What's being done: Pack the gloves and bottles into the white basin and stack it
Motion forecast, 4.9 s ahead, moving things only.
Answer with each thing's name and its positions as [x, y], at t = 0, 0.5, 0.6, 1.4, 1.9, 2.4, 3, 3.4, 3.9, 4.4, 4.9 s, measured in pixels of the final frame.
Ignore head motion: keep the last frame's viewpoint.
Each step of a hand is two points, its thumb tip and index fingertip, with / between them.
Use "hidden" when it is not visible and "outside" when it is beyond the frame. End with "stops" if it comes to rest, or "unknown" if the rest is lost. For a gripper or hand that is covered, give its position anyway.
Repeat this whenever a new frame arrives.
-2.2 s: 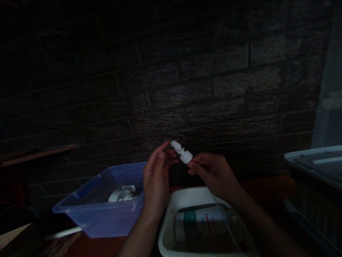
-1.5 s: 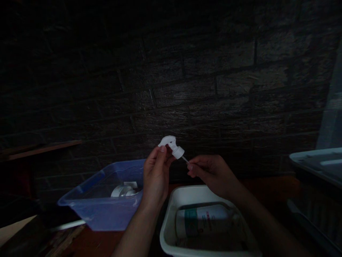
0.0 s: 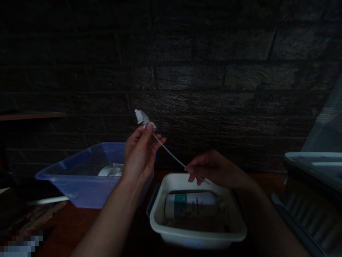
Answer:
white trigger spray head with tube: [146, 121] [144, 120] [145, 120] [212, 169] [206, 181] [202, 185] [197, 190] [196, 188] [192, 186] [212, 190] [212, 190]
left hand: [153, 124]/[152, 126] [153, 125]/[151, 125] [154, 125]/[153, 125] [211, 177]/[215, 164] [212, 191]/[214, 176] [190, 208]/[191, 205] [185, 197]/[187, 200] [186, 196]/[186, 190] [182, 192]/[186, 194] [190, 176]/[191, 181] [193, 172]/[195, 174]
right hand: [188, 170]/[188, 179] [191, 189]/[194, 196] [192, 190]/[196, 194] [215, 140]/[208, 148] [212, 177]/[211, 181] [212, 193]/[208, 184] [210, 201]/[206, 188] [208, 194]/[205, 185] [201, 191]/[202, 195] [194, 168]/[195, 174] [195, 166]/[194, 171]

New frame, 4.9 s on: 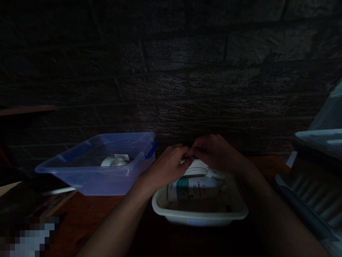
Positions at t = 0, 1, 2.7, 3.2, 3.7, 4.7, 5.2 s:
small clear pump bottle with white label: [114, 163] [114, 163] [110, 167] [107, 171] [122, 127] [194, 131] [188, 128]
right hand: [194, 151]/[193, 157] [190, 150]/[186, 153] [106, 158]/[113, 155] [117, 163]/[123, 162] [132, 110]/[138, 115] [204, 118]/[191, 118] [186, 136]/[193, 105]

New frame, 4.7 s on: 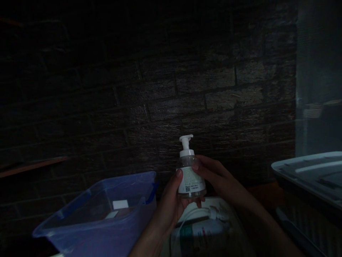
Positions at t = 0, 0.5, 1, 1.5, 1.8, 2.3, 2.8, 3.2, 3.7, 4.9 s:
small clear pump bottle with white label: [190, 173] [183, 171] [186, 170] [179, 173] [182, 169] [179, 173] [176, 177] [175, 178] [173, 178] [175, 174]
left hand: [183, 169]/[195, 173] [174, 166]/[186, 163] [174, 166]/[184, 164] [164, 165]/[187, 173] [185, 170]/[179, 160] [168, 168]/[185, 174] [173, 171]/[185, 171] [170, 170]/[182, 167] [167, 170]/[181, 166] [163, 166]/[175, 166]
right hand: [194, 166]/[186, 163] [183, 181]/[186, 152] [179, 190]/[186, 152] [181, 188]/[183, 154] [182, 187]/[188, 152] [187, 177]/[180, 157] [187, 174]/[181, 161] [191, 172]/[185, 160] [190, 171]/[182, 159] [186, 180]/[183, 156]

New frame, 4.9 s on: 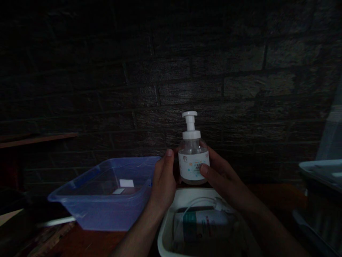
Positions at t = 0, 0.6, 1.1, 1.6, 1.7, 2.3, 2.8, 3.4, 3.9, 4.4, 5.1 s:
small clear pump bottle with white label: [193, 158] [190, 158] [190, 159] [189, 162] [189, 162] [186, 164] [187, 168] stops
left hand: [173, 150]/[185, 153] [184, 153]/[189, 153] [182, 151]/[189, 151] [184, 152]/[190, 159] [184, 151]/[190, 158] [178, 150]/[184, 150] [181, 152]/[183, 152] [186, 153]/[185, 147] [187, 154]/[183, 144] [185, 152]/[183, 144] [184, 152]/[180, 143]
right hand: [200, 168]/[195, 141] [191, 183]/[193, 142] [184, 191]/[186, 152] [190, 194]/[183, 158] [189, 192]/[184, 158] [187, 191]/[180, 163] [185, 202]/[179, 168] [185, 206]/[180, 167] [185, 201]/[181, 167] [186, 202]/[179, 167] [186, 201]/[181, 165]

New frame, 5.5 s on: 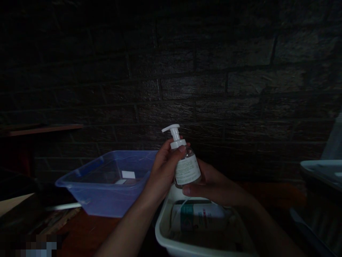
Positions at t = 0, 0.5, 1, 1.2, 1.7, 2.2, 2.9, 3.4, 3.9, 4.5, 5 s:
left hand: [185, 145]/[182, 138] [190, 148]/[183, 139] [188, 147]/[182, 138] [186, 146]/[181, 137] [188, 146]/[182, 140] [183, 145]/[181, 141] [180, 145]/[179, 139] [178, 146]/[181, 138] [185, 146]/[182, 138] [182, 145]/[182, 139] [183, 148]/[187, 140]

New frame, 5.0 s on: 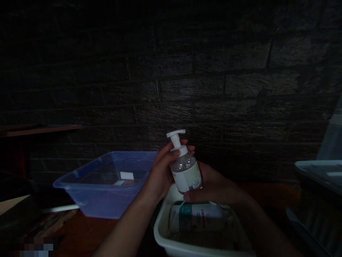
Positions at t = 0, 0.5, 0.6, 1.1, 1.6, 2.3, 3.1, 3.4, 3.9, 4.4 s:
small clear pump bottle with white label: [185, 169] [188, 167] [190, 167] [190, 161] [190, 169] [186, 165] [190, 157] [186, 156] [189, 160] [198, 156]
left hand: [182, 148]/[186, 141] [196, 161]/[189, 147] [199, 164]/[191, 148] [200, 164]/[191, 148] [205, 179]/[205, 156] [183, 147]/[183, 138] [183, 149]/[190, 148] [181, 145]/[187, 149] [198, 161]/[191, 146] [207, 171]/[197, 146]
right hand: [185, 202]/[176, 165] [181, 191]/[180, 158] [182, 193]/[180, 158] [183, 182]/[189, 154] [185, 186]/[185, 158] [181, 193]/[178, 159] [196, 158]/[185, 168] [194, 155]/[183, 164] [199, 151]/[191, 155] [197, 152]/[194, 155]

